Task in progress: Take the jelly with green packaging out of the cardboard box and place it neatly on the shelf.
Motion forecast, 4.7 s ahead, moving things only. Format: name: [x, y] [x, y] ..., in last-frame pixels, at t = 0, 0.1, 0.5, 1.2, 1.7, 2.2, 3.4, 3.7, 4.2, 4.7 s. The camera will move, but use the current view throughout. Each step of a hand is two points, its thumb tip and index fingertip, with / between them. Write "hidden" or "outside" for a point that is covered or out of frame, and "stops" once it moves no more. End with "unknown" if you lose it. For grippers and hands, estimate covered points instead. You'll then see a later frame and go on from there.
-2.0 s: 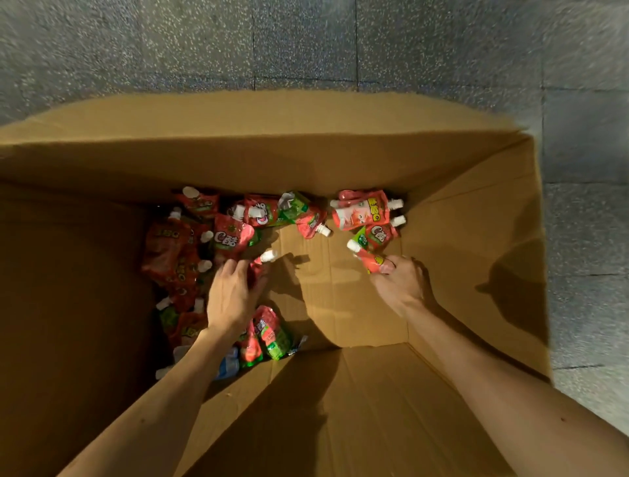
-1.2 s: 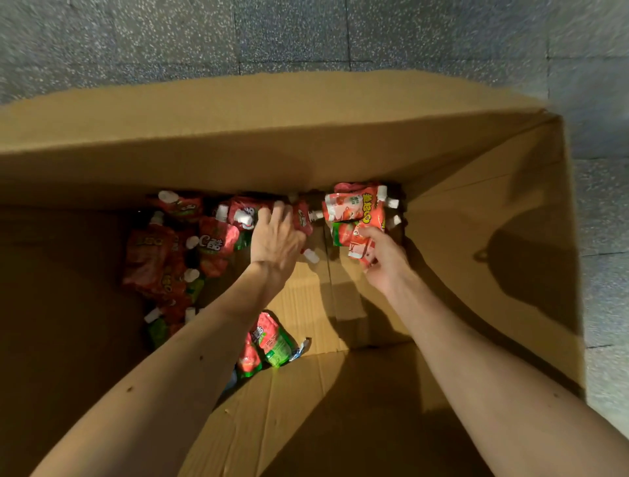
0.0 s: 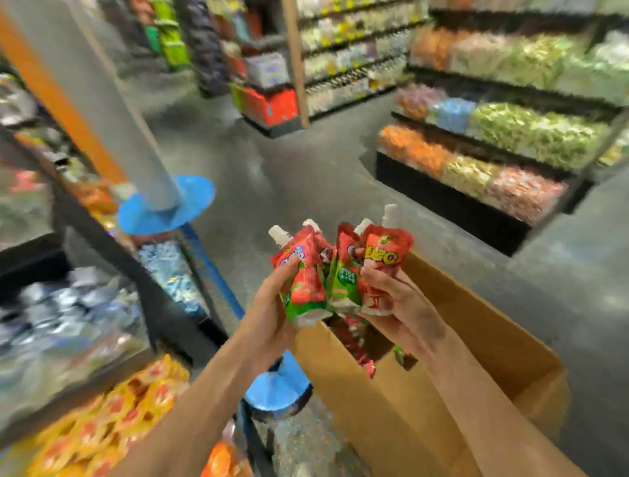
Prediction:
red and green jelly pouch: [305, 282] [240, 298] outside outside outside outside outside stops
red and green jelly pouch: [319, 254] [264, 261] outside outside outside outside outside outside outside outside
red and green jelly pouch: [345, 270] [286, 280] outside outside outside outside outside outside outside outside
red jelly pouch with yellow lettering: [382, 266] [332, 269] outside outside outside outside outside outside outside outside
left hand: [302, 265]/[336, 269] [239, 275]/[276, 274] outside outside outside outside outside outside outside outside
right hand: [355, 273]/[342, 254] [296, 285]/[290, 255] outside outside outside outside outside outside outside outside

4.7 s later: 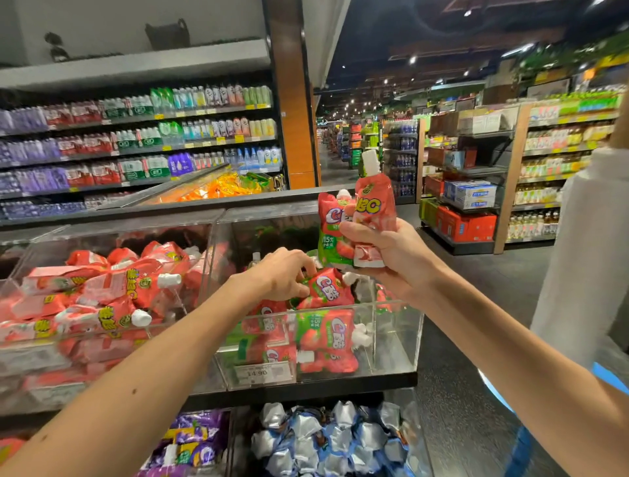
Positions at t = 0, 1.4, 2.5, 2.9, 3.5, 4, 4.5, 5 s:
red and green jelly pouch: [324, 289] [287, 300] hidden hidden hidden hidden hidden hidden
red and green jelly pouch: [335, 228] [258, 313] hidden hidden hidden hidden hidden hidden
red jelly pouch with yellow lettering: [372, 218] [304, 250] outside outside outside outside outside hidden
left hand: [312, 289]/[314, 272] [255, 314]/[264, 294] outside outside outside outside outside unknown
right hand: [339, 228]/[337, 216] [282, 255]/[287, 254] outside outside outside outside outside unknown

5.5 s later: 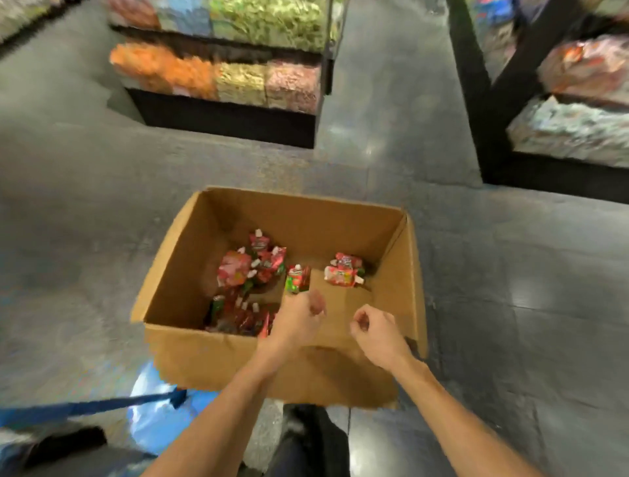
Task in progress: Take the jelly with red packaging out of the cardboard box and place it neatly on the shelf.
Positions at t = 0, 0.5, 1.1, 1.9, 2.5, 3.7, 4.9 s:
red and green jelly pouch: [297, 279] [297, 279] [294, 279] [287, 288] [242, 258] hidden hidden
red and green jelly pouch: [270, 264] [270, 264] [270, 264] [280, 272] [223, 249] hidden hidden
red and green jelly pouch: [348, 263] [348, 263] [338, 267] [325, 296] [283, 263] hidden hidden
red jelly pouch with yellow lettering: [340, 276] [340, 276] [333, 279] [322, 310] [287, 240] hidden hidden
left hand: [319, 313]/[323, 311] [299, 280]/[288, 277] [296, 280]/[283, 273] [284, 292]/[276, 284] [251, 258]/[254, 260] unknown
right hand: [353, 323]/[355, 325] [339, 279]/[351, 256] [329, 286]/[344, 261] [312, 306]/[324, 299] [277, 228]/[262, 241] unknown

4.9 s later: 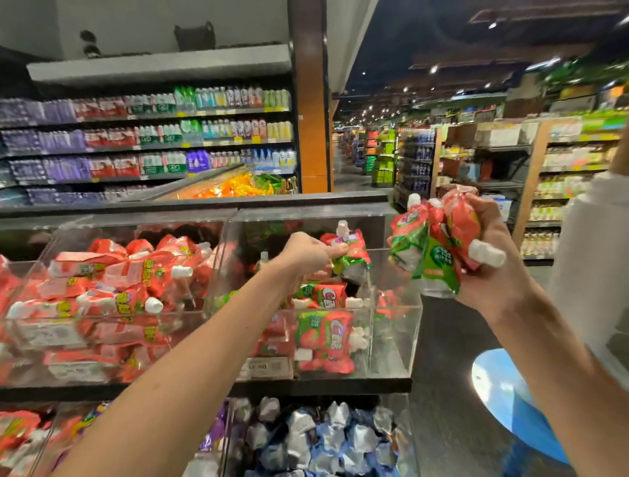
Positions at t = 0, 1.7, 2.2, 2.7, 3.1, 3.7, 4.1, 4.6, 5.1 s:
red and green jelly pouch: [408, 239] [315, 247] [325, 284] [317, 320] [314, 312] [314, 312] [314, 312] hidden hidden
red and green jelly pouch: [437, 251] hidden [374, 246] [349, 261] [327, 256] [271, 276] [268, 279] hidden hidden
red jelly pouch with yellow lettering: [462, 226] hidden [398, 217] [367, 230] [350, 224] [342, 236] [328, 254] [148, 331] outside
left hand: [349, 248]/[340, 258] [319, 252]/[316, 252] [312, 295]/[329, 266] [315, 307]/[326, 305] [330, 240]/[332, 237] [265, 272]/[279, 263] [275, 265]/[282, 259] [149, 336]/[170, 292] outside

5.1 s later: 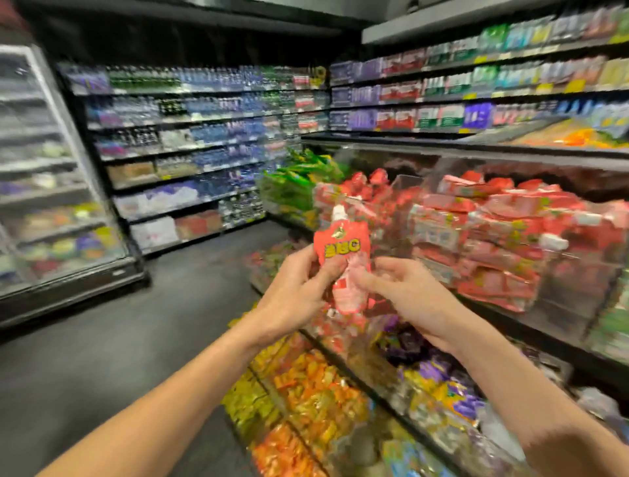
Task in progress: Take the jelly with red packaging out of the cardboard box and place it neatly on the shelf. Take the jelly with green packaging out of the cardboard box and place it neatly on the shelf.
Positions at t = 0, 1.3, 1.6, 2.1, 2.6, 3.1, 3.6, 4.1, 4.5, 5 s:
red jelly pouch with yellow lettering: [345, 266] [352, 175] [358, 187] [350, 191] [290, 192] hidden hidden hidden hidden hidden
left hand: [344, 258]/[351, 257] [350, 178]/[357, 171] [361, 193]/[369, 187] [363, 186]/[368, 186] [308, 238]/[310, 237] unknown
right hand: [349, 270]/[344, 281] [372, 178]/[384, 159] [387, 187]/[387, 182] [369, 184]/[373, 185] [308, 254]/[315, 262] unknown

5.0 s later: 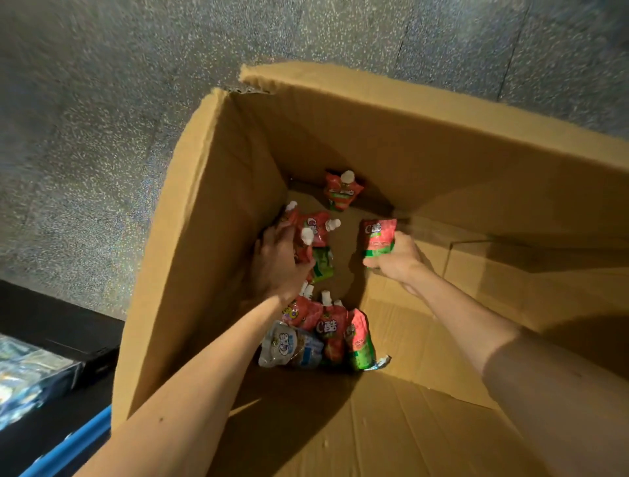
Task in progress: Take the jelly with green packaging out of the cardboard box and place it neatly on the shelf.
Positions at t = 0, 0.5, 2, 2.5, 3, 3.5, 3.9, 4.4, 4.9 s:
red jelly pouch with yellow lettering: [295, 244] [304, 311] hidden hidden hidden hidden hidden hidden hidden
red and green jelly pouch: [378, 239] [360, 319] hidden hidden hidden hidden hidden hidden hidden
left hand: [312, 259]/[300, 225] [306, 298]/[301, 314] unknown
right hand: [363, 266]/[383, 242] [351, 353]/[357, 329] unknown

